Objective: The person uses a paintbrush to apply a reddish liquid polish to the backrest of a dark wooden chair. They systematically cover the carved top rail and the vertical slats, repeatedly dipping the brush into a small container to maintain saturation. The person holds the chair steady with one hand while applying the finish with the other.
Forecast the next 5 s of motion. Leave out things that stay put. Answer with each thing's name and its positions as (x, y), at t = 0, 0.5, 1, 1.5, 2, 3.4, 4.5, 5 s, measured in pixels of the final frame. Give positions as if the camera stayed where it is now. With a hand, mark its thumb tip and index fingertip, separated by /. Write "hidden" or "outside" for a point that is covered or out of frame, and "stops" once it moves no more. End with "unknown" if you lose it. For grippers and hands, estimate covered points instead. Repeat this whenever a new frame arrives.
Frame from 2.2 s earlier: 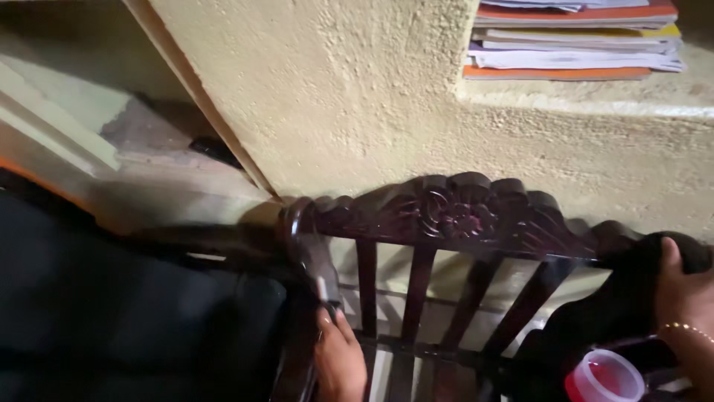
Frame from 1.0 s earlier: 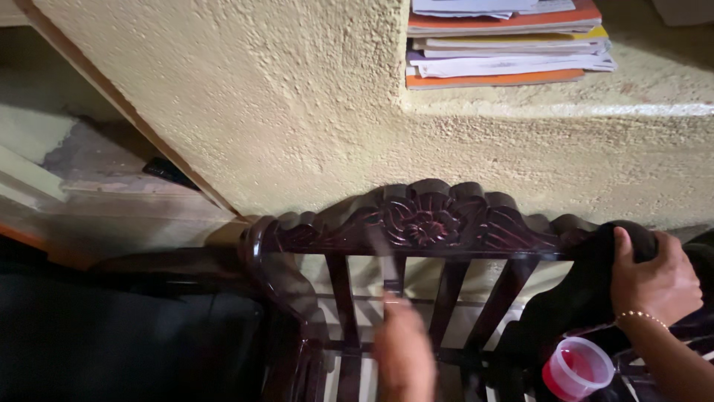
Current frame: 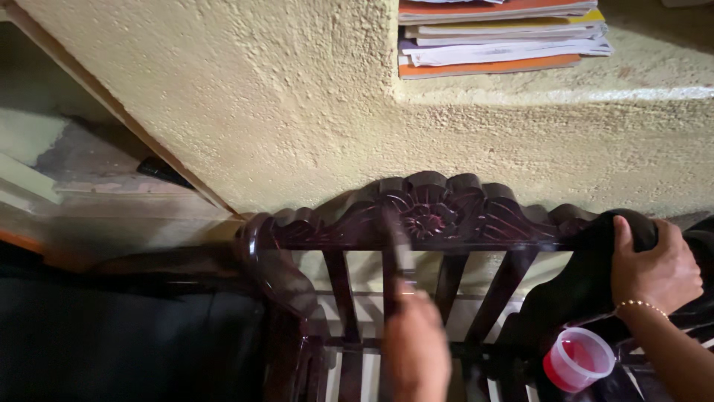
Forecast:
paintbrush with black and red handle: (404, 265) (333, 274) (405, 280) (422, 289) (342, 263) (367, 271) (300, 278) (411, 264)
left hand: (419, 300)/(415, 299) (338, 304)/(332, 299) (411, 300)/(402, 293) (426, 309)/(417, 303) (367, 287)/(347, 273) (365, 303)/(360, 298) (312, 300)/(310, 306) (413, 285)/(412, 291)

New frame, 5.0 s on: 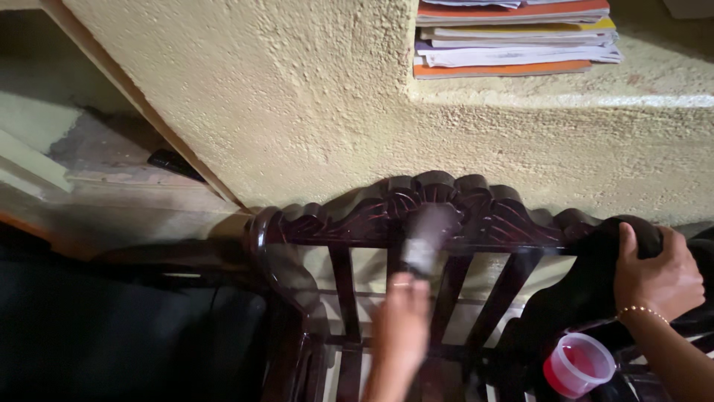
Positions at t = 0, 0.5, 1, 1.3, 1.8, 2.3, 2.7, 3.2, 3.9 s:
paintbrush with black and red handle: (417, 259) (426, 278) (334, 289) (433, 292) (388, 286) (345, 294) (419, 264) (394, 251) (451, 272)
left hand: (419, 279)/(417, 286) (426, 305)/(423, 305) (346, 303)/(341, 298) (427, 312)/(416, 305) (387, 304)/(399, 302) (357, 309)/(365, 304) (434, 295)/(413, 271) (392, 272)/(386, 266) (460, 296)/(440, 286)

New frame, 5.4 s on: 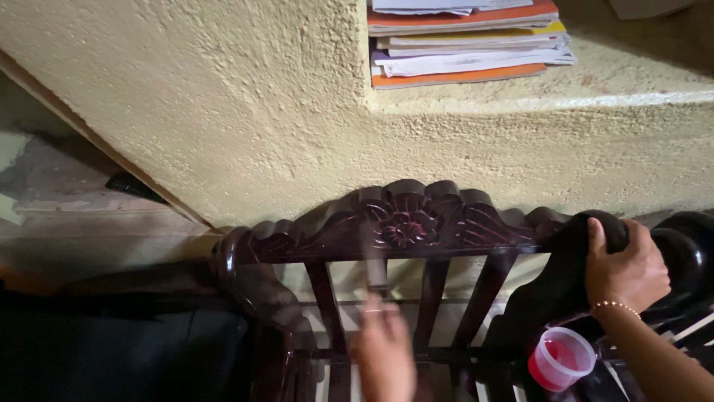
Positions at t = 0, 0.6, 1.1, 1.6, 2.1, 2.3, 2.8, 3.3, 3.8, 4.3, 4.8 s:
paintbrush with black and red handle: (376, 277) (278, 304) (473, 275) (352, 290) (447, 284) (456, 269) (319, 277) (444, 282) (331, 290) (407, 278) (421, 288)
left hand: (390, 308)/(368, 290) (301, 322)/(292, 312) (475, 298)/(456, 275) (358, 314)/(342, 306) (452, 311)/(445, 303) (467, 298)/(458, 287) (333, 292)/(326, 283) (445, 309)/(432, 293) (345, 313)/(331, 306) (413, 311)/(390, 293) (418, 329)/(395, 301)
right hand: (596, 230)/(625, 236) (595, 233)/(623, 237) (594, 229)/(622, 237) (594, 229)/(624, 239) (593, 232)/(620, 238) (593, 230)/(622, 239) (594, 230)/(621, 239) (592, 232)/(621, 241) (595, 235)/(624, 240) (597, 236)/(654, 224) (403, 325)/(397, 284)

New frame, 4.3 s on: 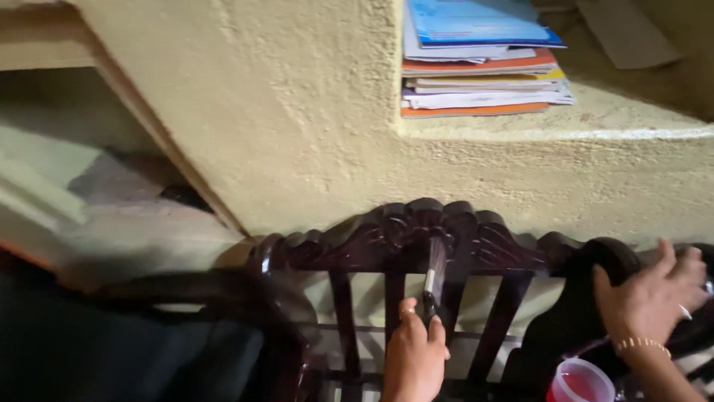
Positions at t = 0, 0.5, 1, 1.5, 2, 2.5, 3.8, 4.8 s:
paintbrush with black and red handle: (431, 288) (445, 294) (473, 300) (459, 288) (576, 306) (476, 291) (555, 251) (593, 264)
left hand: (436, 318)/(414, 302) (442, 329)/(421, 306) (274, 268)/(253, 243) (285, 273)/(253, 248) (287, 270)/(255, 249) stops
right hand: (608, 261)/(660, 251) (427, 329)/(423, 290) (462, 293)/(486, 266) (442, 289)/(460, 260) (563, 291)/(591, 275) (460, 285)/(470, 260) (532, 238)/(532, 217) (579, 248)/(585, 237)

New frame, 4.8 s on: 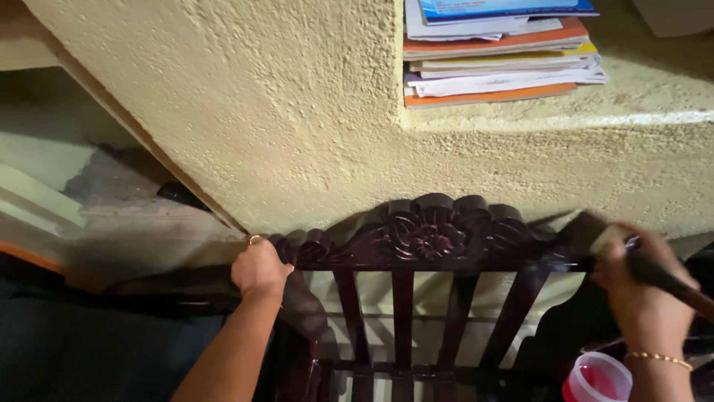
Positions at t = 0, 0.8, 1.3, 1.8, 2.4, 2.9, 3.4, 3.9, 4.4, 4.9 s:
paintbrush with black and red handle: (628, 258) (664, 388) (648, 401) (611, 373) (461, 297) (506, 295) (379, 305) (552, 296) (357, 304) (537, 307)
right hand: (612, 240)/(618, 227) (679, 341)/(687, 324) (665, 358)/(673, 343) (625, 320)/(631, 305) (443, 280)/(458, 261) (486, 297)/(488, 269) (379, 299)/(381, 279) (534, 293)/(542, 278) (362, 294)/(350, 280) (517, 296)/(521, 279)

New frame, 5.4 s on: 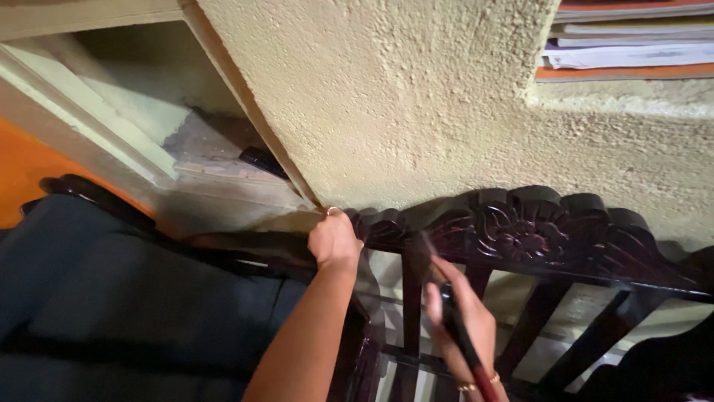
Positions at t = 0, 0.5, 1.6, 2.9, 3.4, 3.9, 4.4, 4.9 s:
paintbrush with black and red handle: (445, 297) (447, 229) (631, 328) (409, 293) (685, 343) (431, 292) (428, 302) (424, 312)
right hand: (437, 281)/(449, 259) (434, 218)/(435, 204) (614, 317)/(647, 308) (410, 292)/(411, 267) (657, 322)/(678, 316) (420, 290)/(425, 267) (653, 321)/(668, 311) (415, 304)/(424, 278)

